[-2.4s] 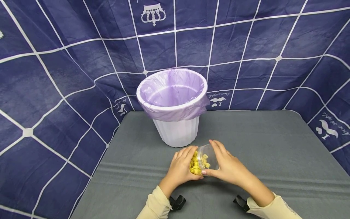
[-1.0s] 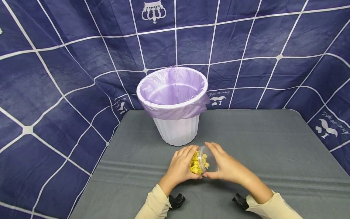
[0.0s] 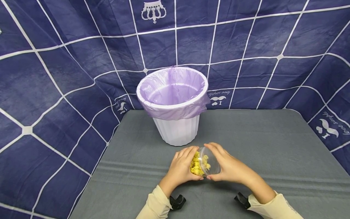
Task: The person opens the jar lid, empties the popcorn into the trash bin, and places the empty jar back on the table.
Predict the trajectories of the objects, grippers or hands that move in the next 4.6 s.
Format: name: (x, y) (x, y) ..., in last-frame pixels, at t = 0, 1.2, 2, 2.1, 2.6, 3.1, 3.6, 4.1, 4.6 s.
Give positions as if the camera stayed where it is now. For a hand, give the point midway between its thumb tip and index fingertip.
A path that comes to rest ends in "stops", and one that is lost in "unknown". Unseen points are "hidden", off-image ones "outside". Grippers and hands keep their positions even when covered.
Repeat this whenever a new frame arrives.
clear round jar lid: (209, 162) (210, 161) (210, 159) (210, 159) (221, 151) (240, 148) (246, 154) stops
right hand: (204, 162) (204, 164) (204, 157) (204, 158) (215, 152) (237, 147) (241, 154) (241, 144) (233, 113)

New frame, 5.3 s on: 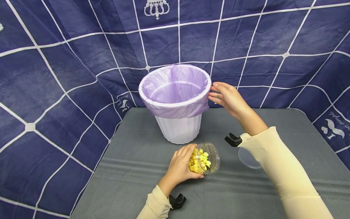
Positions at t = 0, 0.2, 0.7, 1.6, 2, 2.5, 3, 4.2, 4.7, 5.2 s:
clear plastic jar: (204, 159) (203, 159) (200, 156) (175, 131) (165, 103) (164, 64) (166, 55) (167, 61) (166, 57) (166, 56)
yellow popcorn: (200, 161) (199, 160) (197, 158) (176, 134) (168, 109) (163, 74) (164, 63) (174, 71) (177, 89) hidden
right hand: (213, 83) (210, 84) (205, 86) stops

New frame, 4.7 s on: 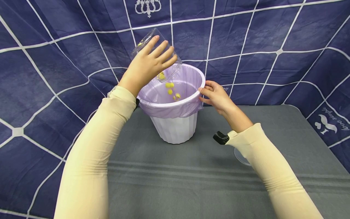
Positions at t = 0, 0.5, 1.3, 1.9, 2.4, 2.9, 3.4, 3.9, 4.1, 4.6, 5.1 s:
clear plastic jar: (158, 56) (158, 55) (161, 59) (164, 58) (166, 70) (179, 94) (188, 124) (190, 139) (189, 142) (190, 151) (194, 156)
left hand: (164, 56) (166, 57) (157, 60) (157, 59) (159, 69) (172, 97) (182, 127) (184, 141) (184, 144) (185, 152) (189, 157)

